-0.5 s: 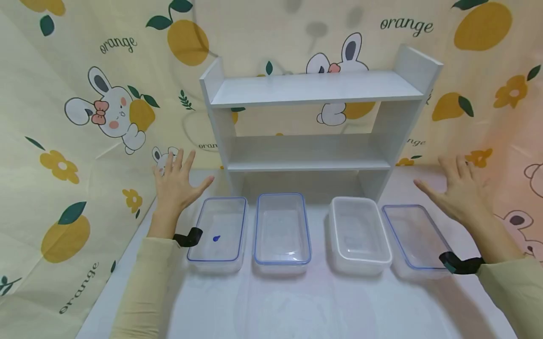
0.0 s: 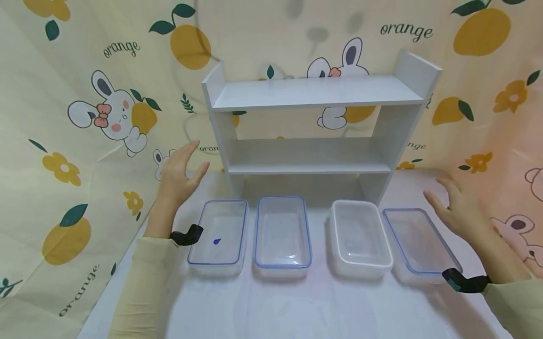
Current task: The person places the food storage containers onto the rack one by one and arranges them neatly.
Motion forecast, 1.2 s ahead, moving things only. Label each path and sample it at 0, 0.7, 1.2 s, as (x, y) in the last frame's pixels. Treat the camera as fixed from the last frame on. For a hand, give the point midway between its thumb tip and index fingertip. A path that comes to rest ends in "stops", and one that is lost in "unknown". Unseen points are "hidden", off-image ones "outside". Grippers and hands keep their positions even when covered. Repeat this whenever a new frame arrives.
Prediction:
left hand: (208, 152) (203, 119) (203, 92)
right hand: (434, 185) (431, 213) (438, 223)

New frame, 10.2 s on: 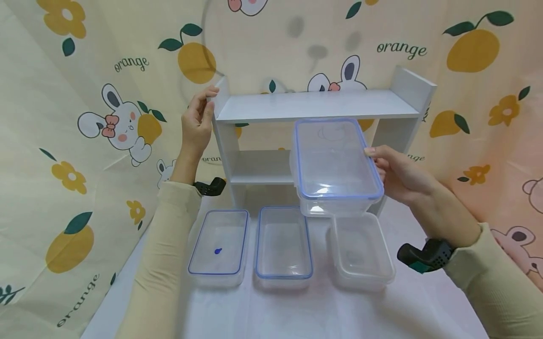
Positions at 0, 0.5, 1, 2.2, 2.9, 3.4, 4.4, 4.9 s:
clear food container with blue-rimmed lid: hidden (331, 158) hidden (305, 110) (303, 104) (297, 101) (293, 96) (293, 95)

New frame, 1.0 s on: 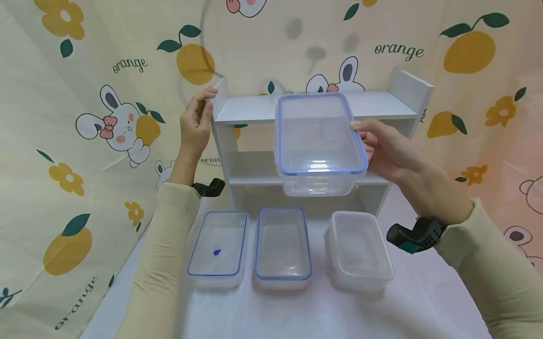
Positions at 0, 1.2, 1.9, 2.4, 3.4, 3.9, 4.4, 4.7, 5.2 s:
clear food container with blue-rimmed lid: hidden (303, 111) (301, 105) (295, 102) (292, 97) (292, 96) (292, 96) (291, 96) (285, 96)

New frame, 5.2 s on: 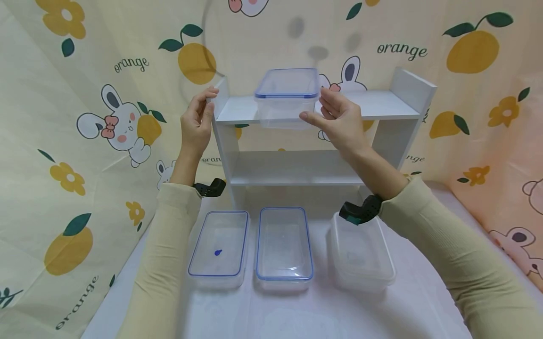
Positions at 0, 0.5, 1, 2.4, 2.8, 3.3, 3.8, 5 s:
clear food container with blue-rimmed lid: (287, 96) (274, 95) (263, 94) (256, 94) stops
right hand: (317, 103) (303, 101) (292, 100) (304, 120) (316, 138) (327, 166) (342, 185) (379, 215)

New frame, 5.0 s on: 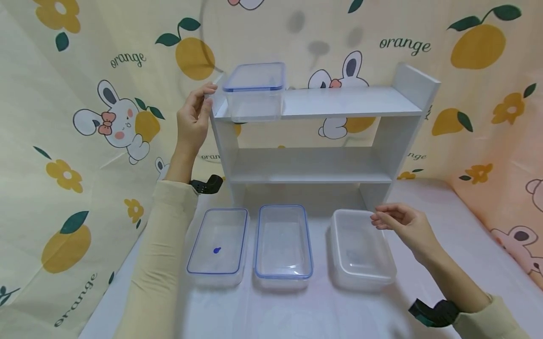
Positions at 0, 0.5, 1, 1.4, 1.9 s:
right hand: (380, 214) (385, 226) (392, 233) (392, 236) (390, 241)

